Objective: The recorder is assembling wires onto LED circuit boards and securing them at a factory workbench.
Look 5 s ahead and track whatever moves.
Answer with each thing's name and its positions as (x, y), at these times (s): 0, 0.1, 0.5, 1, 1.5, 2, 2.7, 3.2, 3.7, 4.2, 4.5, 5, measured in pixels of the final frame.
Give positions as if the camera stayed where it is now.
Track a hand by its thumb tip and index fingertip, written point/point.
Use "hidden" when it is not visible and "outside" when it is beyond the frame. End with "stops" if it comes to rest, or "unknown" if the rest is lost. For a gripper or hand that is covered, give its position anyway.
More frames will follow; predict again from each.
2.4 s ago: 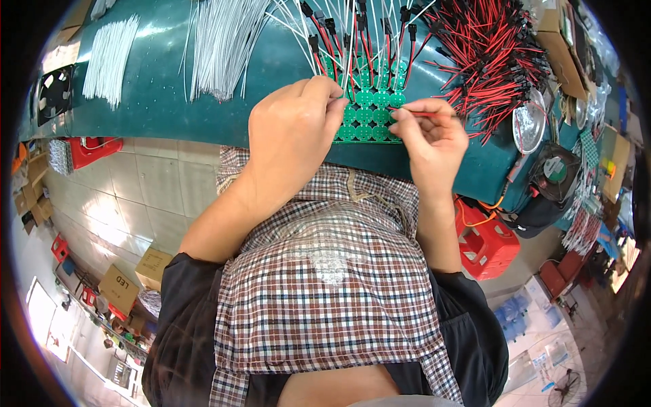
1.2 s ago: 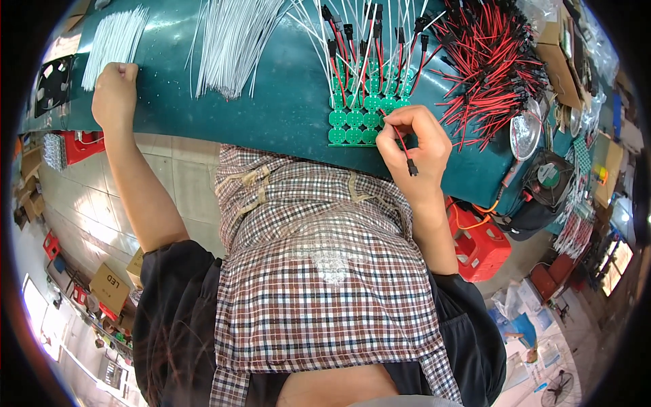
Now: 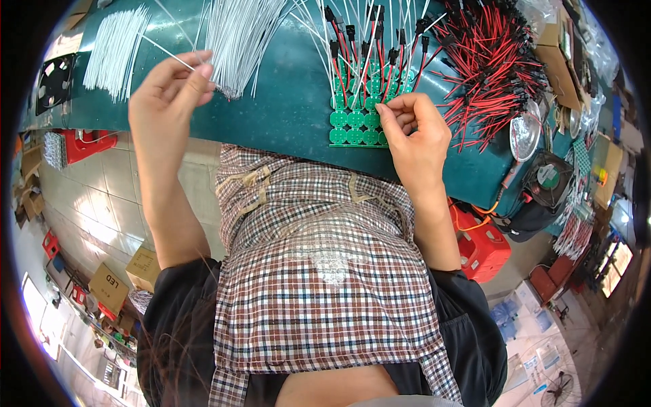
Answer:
red-black wire with connector: hidden hidden hidden hidden (463, 120) (462, 125) (428, 137) (425, 139) (419, 141) (417, 126) stops
pair of thin white wires: (177, 56) (195, 73) (291, 114) (335, 124) (338, 124) (344, 119) (363, 76) hidden hidden hidden hidden hidden
pair of thin white wires: hidden hidden hidden hidden hidden hidden hidden hidden hidden hidden (197, 41) (209, 48)
left hand: (207, 67)/(205, 65) (239, 81)/(238, 76) (323, 114)/(324, 104) (354, 112)/(355, 106) (357, 113)/(357, 109) (363, 116)/(358, 113) (365, 111)/(355, 107) (209, 46)/(196, 48) (124, 71)/(117, 76) (126, 70)/(119, 78) (198, 54)/(191, 53) (215, 55)/(205, 60)
right hand: (382, 108)/(389, 107) (383, 109)/(391, 108) (382, 108)/(386, 107) (388, 113)/(394, 108) (462, 131)/(470, 134) (463, 127)/(465, 125) (406, 123)/(408, 115) (401, 123)/(403, 114) (401, 124)/(407, 120) stops

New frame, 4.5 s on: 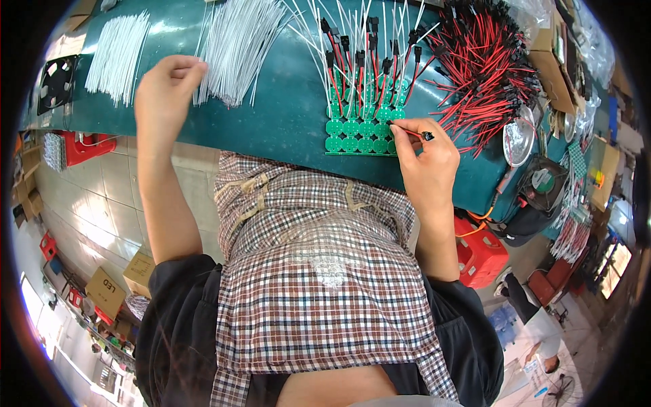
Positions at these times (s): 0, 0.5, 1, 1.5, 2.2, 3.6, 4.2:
red-black wire with connector: (412, 131) (412, 129) (414, 123) (410, 116) (393, 91) stops
red-black wire with connector: hidden hidden hidden hidden hidden (472, 121) (446, 120)
pair of thin white wires: (199, 49) (210, 56) (190, 56) (255, 94) (344, 129) (349, 130) (379, 75)
left hand: (200, 61)/(192, 60) (216, 62)/(206, 67) (208, 68)/(206, 67) (278, 105)/(273, 98) (365, 127)/(368, 119) (365, 123)/(368, 120) (375, 114)/(363, 110)
right hand: (398, 129)/(401, 125) (397, 128)/(400, 127) (397, 127)/(404, 126) (394, 121)/(401, 120) (387, 117)/(398, 114) (464, 132)/(468, 134) (431, 121)/(434, 121)

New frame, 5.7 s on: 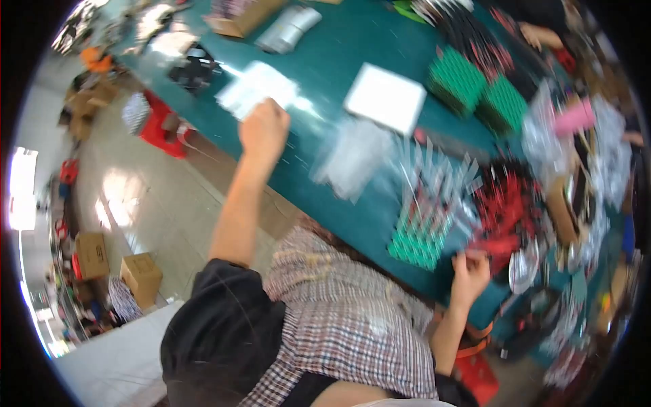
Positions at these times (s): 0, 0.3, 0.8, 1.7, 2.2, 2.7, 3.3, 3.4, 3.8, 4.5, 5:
red-black wire with connector: (472, 258) (463, 253) (460, 255) (458, 255) (450, 255) (449, 238) (442, 221) stops
red-black wire with connector: hidden hidden hidden hidden hidden hidden hidden hidden (463, 248) (479, 251) (468, 260)
pair of thin white wires: hidden (324, 142) (321, 144) (360, 209) (393, 232) (411, 244) (412, 245) (411, 245) (412, 248) (434, 212) hidden
left hand: (281, 113)/(276, 114) (328, 147)/(318, 145) (326, 147)/(320, 147) (387, 226)/(385, 221) (415, 239)/(415, 233) (423, 244)/(426, 239) (424, 243)/(427, 239) (423, 243)/(427, 239) (423, 243)/(427, 240) (429, 239)/(425, 235) (369, 178)/(360, 174)
right hand: (460, 252)/(465, 255) (445, 245)/(451, 248) (442, 247)/(448, 251) (441, 248)/(446, 251) (441, 250)/(447, 251) (439, 244)/(445, 239) (442, 243)/(447, 240) (452, 243)/(455, 240) (466, 243)/(475, 247) (477, 252)/(480, 250) (456, 258)/(460, 258)

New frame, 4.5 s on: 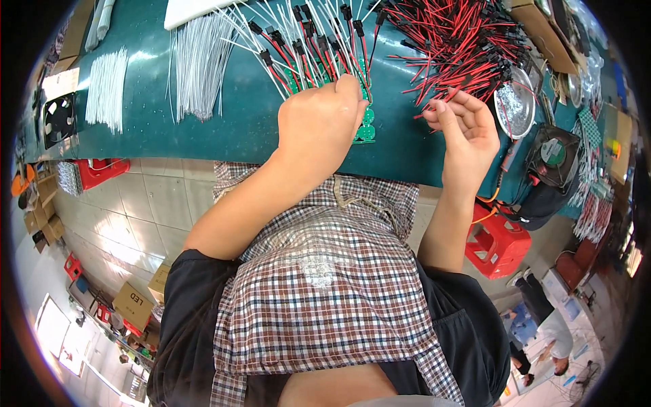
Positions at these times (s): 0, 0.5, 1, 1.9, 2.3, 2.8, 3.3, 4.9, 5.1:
red-black wire with connector: (444, 100) (426, 116) (333, 126) (327, 134) (325, 134) (321, 124) (294, 99) hidden hidden
red-black wire with connector: hidden hidden hidden hidden hidden hidden hidden (433, 101) (431, 114)
pair of thin white wires: hidden hidden hidden (167, 87) (143, 112) (209, 136) (226, 154) (268, 92) (268, 89)
left hand: (360, 104)/(348, 102) (222, 76)/(213, 79) (123, 95)/(120, 101) (193, 77)/(187, 86) (195, 96)/(197, 88) (265, 131)/(261, 125) (295, 135)/(291, 126) (316, 133)/(301, 132) (317, 132)/(300, 127)
right hand: (440, 102)/(445, 97) (412, 118)/(420, 116) (331, 128)/(338, 126) (328, 128)/(336, 126) (328, 128)/(336, 126) (324, 129)/(326, 122) (318, 128)/(321, 123) (427, 106)/(429, 106) (418, 109)/(420, 109)

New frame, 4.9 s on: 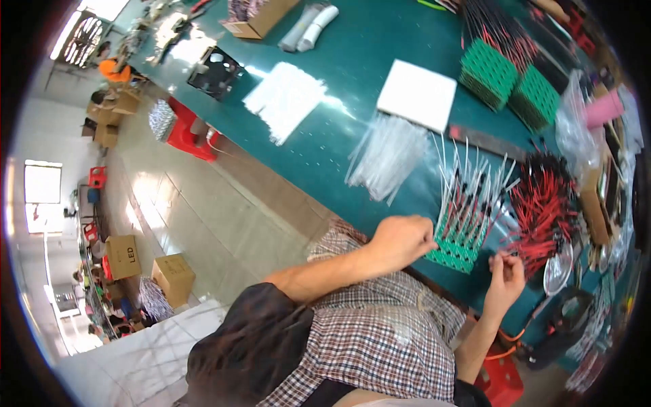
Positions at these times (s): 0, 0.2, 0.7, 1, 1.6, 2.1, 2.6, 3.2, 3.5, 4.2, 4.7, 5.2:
red-black wire with connector: (509, 252) (502, 262) (492, 269) (477, 262) (465, 264) (463, 260) (460, 252) (457, 227) stops
pair of thin white wires: hidden hidden hidden hidden (358, 138) (353, 146) (388, 213) (408, 248) (408, 250) (409, 250) (409, 248) (428, 246)
left hand: (430, 247)/(421, 241) (430, 246)/(420, 237) (300, 113)/(291, 112) (289, 103)/(280, 104) (364, 146)/(353, 142) (359, 141)/(351, 135) (397, 222)/(397, 216) (426, 248)/(429, 243) (429, 245)/(430, 242) (428, 247)/(432, 243) (428, 247)/(433, 244) (434, 249)/(432, 246)
right hand: (502, 255)/(503, 254) (494, 254)/(495, 255) (480, 258)/(484, 258) (461, 252)/(465, 254) (452, 253)/(456, 255) (451, 252)/(456, 253) (448, 250)/(453, 245) (453, 245)/(458, 243) (516, 245)/(523, 250) (519, 245)/(522, 253) (521, 256)/(526, 255) (517, 261)/(517, 267)

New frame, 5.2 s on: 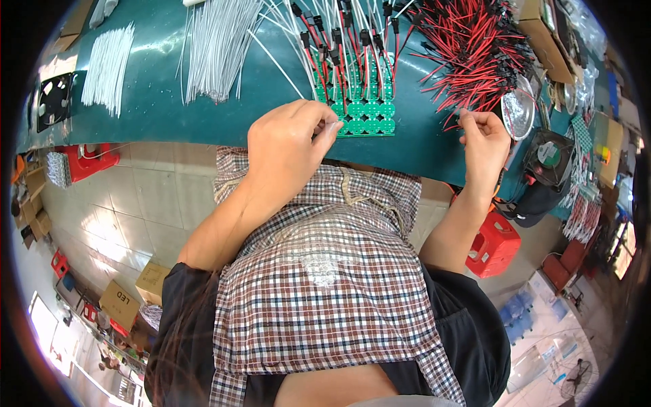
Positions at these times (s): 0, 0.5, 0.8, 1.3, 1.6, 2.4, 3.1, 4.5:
red-black wire with connector: hidden hidden hidden (492, 107) (508, 95) (434, 113) (398, 147) (391, 133)
pair of thin white wires: (323, 124) (335, 79) (332, 81) (334, 84) (334, 86) hidden hidden hidden
left hand: (334, 126)/(328, 122) (332, 116)/(324, 115) (332, 117)/(327, 116) (334, 126)/(327, 122) (329, 130)/(322, 127) (125, 73)/(118, 78) (120, 74)/(112, 78) (203, 61)/(196, 68)
right hand: (463, 110)/(465, 117) (473, 85)/(477, 97) (472, 96)/(468, 102) (487, 101)/(493, 100) (506, 93)/(502, 87) (416, 108)/(417, 101) (382, 127)/(386, 122) (379, 123)/(381, 117)

